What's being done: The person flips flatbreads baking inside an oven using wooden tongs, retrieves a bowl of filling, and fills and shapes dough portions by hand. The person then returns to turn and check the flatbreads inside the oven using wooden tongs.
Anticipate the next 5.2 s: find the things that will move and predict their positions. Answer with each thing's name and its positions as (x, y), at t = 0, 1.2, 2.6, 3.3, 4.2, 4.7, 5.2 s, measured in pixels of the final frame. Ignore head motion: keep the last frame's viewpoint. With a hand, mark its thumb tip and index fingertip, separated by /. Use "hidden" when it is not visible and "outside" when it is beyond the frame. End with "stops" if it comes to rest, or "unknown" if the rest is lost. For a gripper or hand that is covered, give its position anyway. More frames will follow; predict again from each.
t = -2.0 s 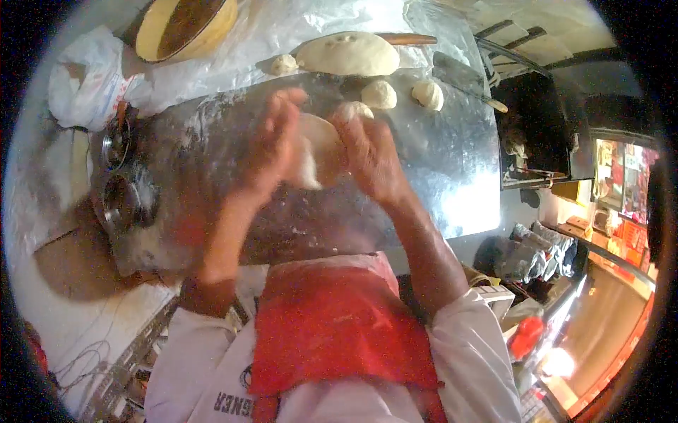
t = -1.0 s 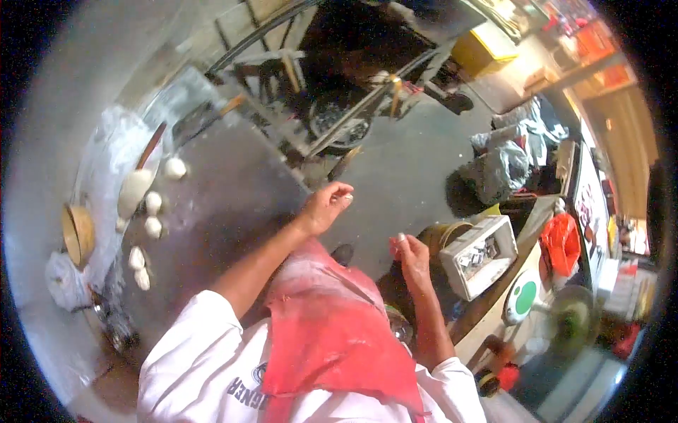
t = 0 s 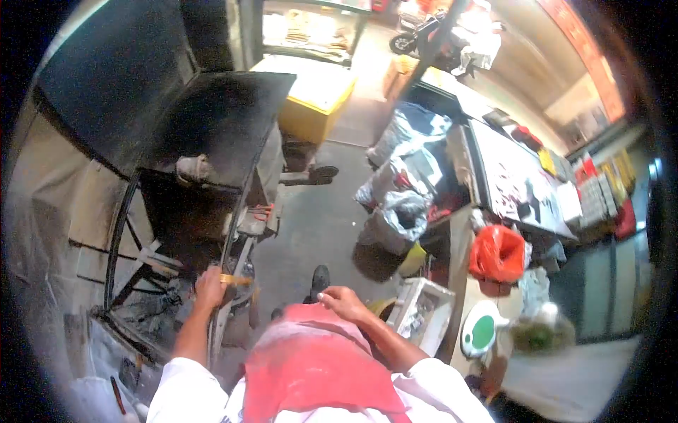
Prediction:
wooden tongs: (235, 279) (279, 195) (256, 157) (234, 115) (242, 108) (229, 120) (230, 109)
black metal oven lid: (220, 127) (222, 143) (177, 245) (170, 250) stops
gray cloth rag: (193, 169) (190, 163) (149, 323) (154, 345) hidden hidden hidden
rectangular flatbread: hidden hidden (236, 145) (236, 145) (235, 128) (228, 138) (224, 135)
left hand: (224, 281)/(218, 270) (200, 164)/(197, 156) (149, 309)/(150, 318) (272, 345)/(277, 348) (307, 300)/(306, 303) (310, 299)/(310, 302) (282, 296)/(283, 297)
right hand: (321, 295)/(322, 297) (288, 235)/(301, 227) (282, 193)/(290, 187) (258, 113)/(253, 106) (258, 108)/(267, 111) (243, 116)/(251, 123) (251, 114)/(243, 108)

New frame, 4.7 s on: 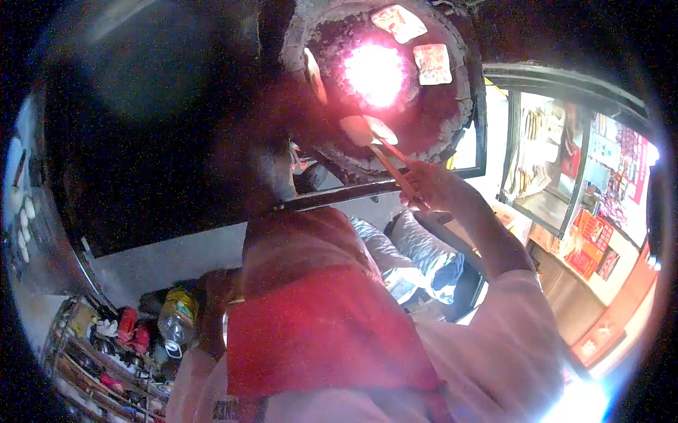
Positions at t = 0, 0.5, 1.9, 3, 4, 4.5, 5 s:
wooden tongs: (394, 164) (412, 173) (354, 150) (440, 122) (431, 39) (445, 74) (469, 67)
rectangular flatbread: (315, 75) (315, 75) (333, 98) stops
rectangular flatbread: (432, 63) (432, 63) (432, 63) (436, 71) (444, 72) stops
rectangular flatbread: (398, 23) (398, 23) (398, 23) (398, 23) (398, 28) (416, 35) (417, 32)
left hand: (226, 281)/(224, 276) (211, 262)/(211, 257) (209, 249)/(208, 245) (217, 242)/(214, 239) (220, 267)/(221, 264) (224, 250)/(225, 247) (219, 255)/(219, 249)
right hand: (410, 164)/(399, 181) (413, 192)/(424, 164) (370, 151)/(352, 154) (447, 115)/(434, 113) (445, 52)/(450, 37) (442, 97)/(449, 78) (466, 90)/(462, 73)

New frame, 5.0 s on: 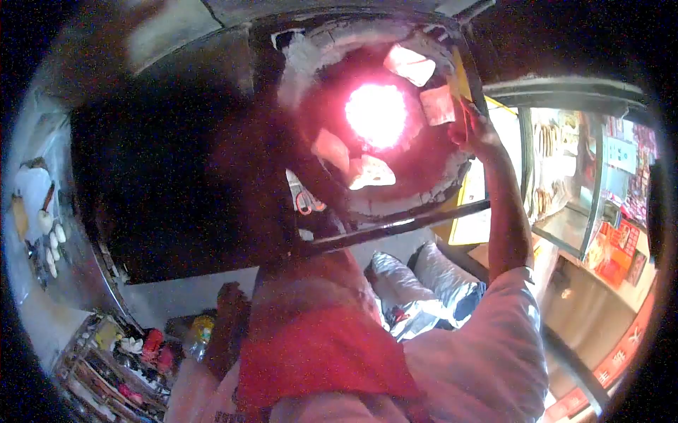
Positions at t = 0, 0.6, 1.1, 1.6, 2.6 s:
wooden tongs: (462, 97) (367, 191) (377, 172) (337, 163) (387, 188)
rectangular flatbread: (332, 150) (331, 154) (348, 136) (321, 122) (317, 114)
right hand: (461, 124)/(457, 104) (382, 223)/(397, 198) (400, 206)/(404, 206) (340, 154)/(346, 145) (411, 206)/(410, 183)

